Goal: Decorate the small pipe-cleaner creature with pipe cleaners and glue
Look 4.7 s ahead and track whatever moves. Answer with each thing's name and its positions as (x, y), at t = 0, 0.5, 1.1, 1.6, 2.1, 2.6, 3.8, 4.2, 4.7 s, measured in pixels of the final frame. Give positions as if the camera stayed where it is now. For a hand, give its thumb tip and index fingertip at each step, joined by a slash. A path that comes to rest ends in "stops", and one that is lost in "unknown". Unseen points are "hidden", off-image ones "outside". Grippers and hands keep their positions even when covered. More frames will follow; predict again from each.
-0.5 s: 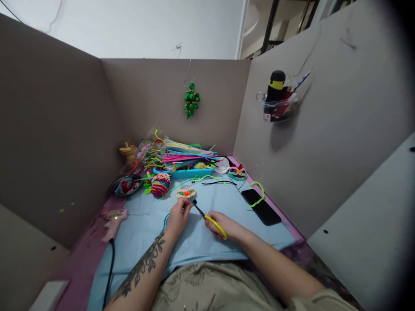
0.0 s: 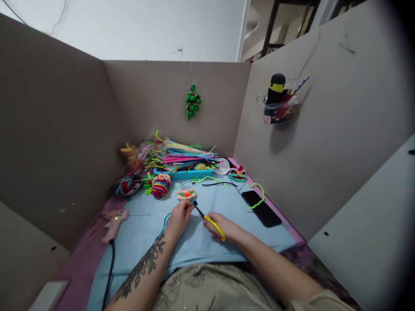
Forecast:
scissors with red and yellow handles: (209, 221) (209, 221) (209, 217) (223, 198) stops
long blue pipe cleaner: (166, 219) (167, 219) (167, 219) (172, 217) (172, 217) (173, 213) (145, 204) stops
small dark blue pipe-cleaner coil: (195, 203) hidden hidden (199, 226) (200, 225) (200, 223) (200, 203) (195, 203) (192, 204)
left hand: (193, 207)/(191, 208) (192, 207)/(190, 208) (186, 202)/(184, 203) (191, 202)/(188, 202) (195, 223)/(196, 222) (194, 220)/(196, 223) (191, 210)/(191, 210) (193, 207)/(192, 207) (194, 208)/(190, 206)
right hand: (202, 223)/(208, 226) (201, 222)/(209, 227) (205, 222)/(209, 218) (207, 212)/(203, 205) (201, 229)/(199, 225) (200, 220)/(197, 224) (201, 201)/(200, 203) (196, 204)/(196, 205) (195, 206)/(195, 205)

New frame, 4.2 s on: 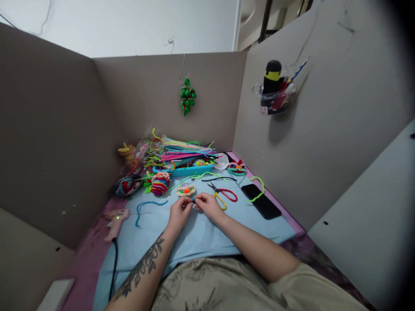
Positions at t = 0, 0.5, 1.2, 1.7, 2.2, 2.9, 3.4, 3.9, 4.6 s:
right hand: (195, 200)/(195, 201) (194, 202)/(193, 201) (195, 202)/(196, 200) (194, 204)/(195, 201) (194, 203)/(198, 201) (196, 206)/(198, 203) (197, 208)/(201, 199) (197, 202)/(202, 197) (196, 203)/(195, 202)

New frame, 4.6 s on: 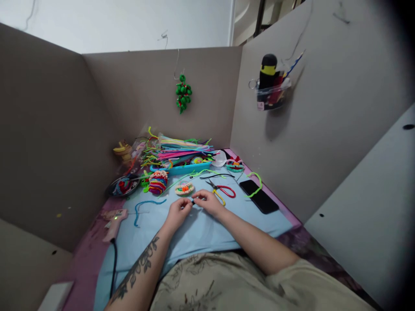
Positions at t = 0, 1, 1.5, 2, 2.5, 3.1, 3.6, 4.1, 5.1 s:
left hand: (192, 204)/(192, 207) (192, 206)/(192, 208) (187, 201)/(187, 204) (187, 200)/(187, 203) (187, 200)/(186, 199) (186, 199)/(184, 197) (187, 200)/(186, 201) (188, 201)/(187, 200) (188, 204)/(189, 204)
right hand: (194, 201)/(194, 199) (199, 160)/(198, 162) (200, 170)/(197, 167) (192, 198)/(191, 198) (194, 203)/(189, 205) (191, 200)/(192, 203) (193, 203)/(188, 204) (192, 199)/(192, 200) (192, 201)/(193, 202)

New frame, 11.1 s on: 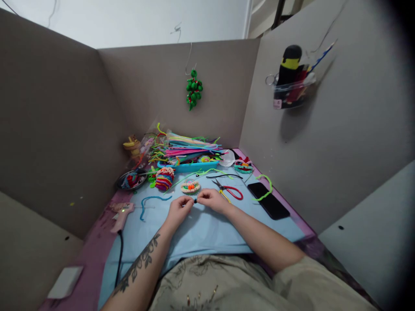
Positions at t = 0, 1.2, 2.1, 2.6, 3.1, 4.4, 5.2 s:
small dark blue pipe-cleaner coil: (195, 200) (195, 201) (196, 203) (197, 198) (194, 199) (185, 189) (186, 186)
left hand: (194, 201)/(194, 204) (193, 201)/(193, 204) (196, 201)/(196, 206) (195, 201)/(194, 197) (194, 202)/(196, 197) (184, 190)/(182, 194) (185, 186)/(183, 189)

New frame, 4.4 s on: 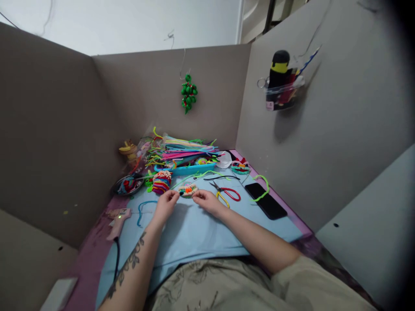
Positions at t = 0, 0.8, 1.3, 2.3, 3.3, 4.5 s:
long blue pipe cleaner: (145, 202) (145, 202) (145, 202) (145, 202) (145, 202) (164, 204)
left hand: (181, 194)/(179, 197) (182, 189)/(181, 192) (176, 195)/(182, 191) (176, 199)/(184, 190) (173, 194)/(175, 192) (186, 205)/(187, 206)
right hand: (193, 198)/(193, 199) (192, 203)/(192, 204) (196, 200)/(190, 190) (198, 201)/(192, 184) (202, 197)/(196, 183) (194, 205)/(192, 206)

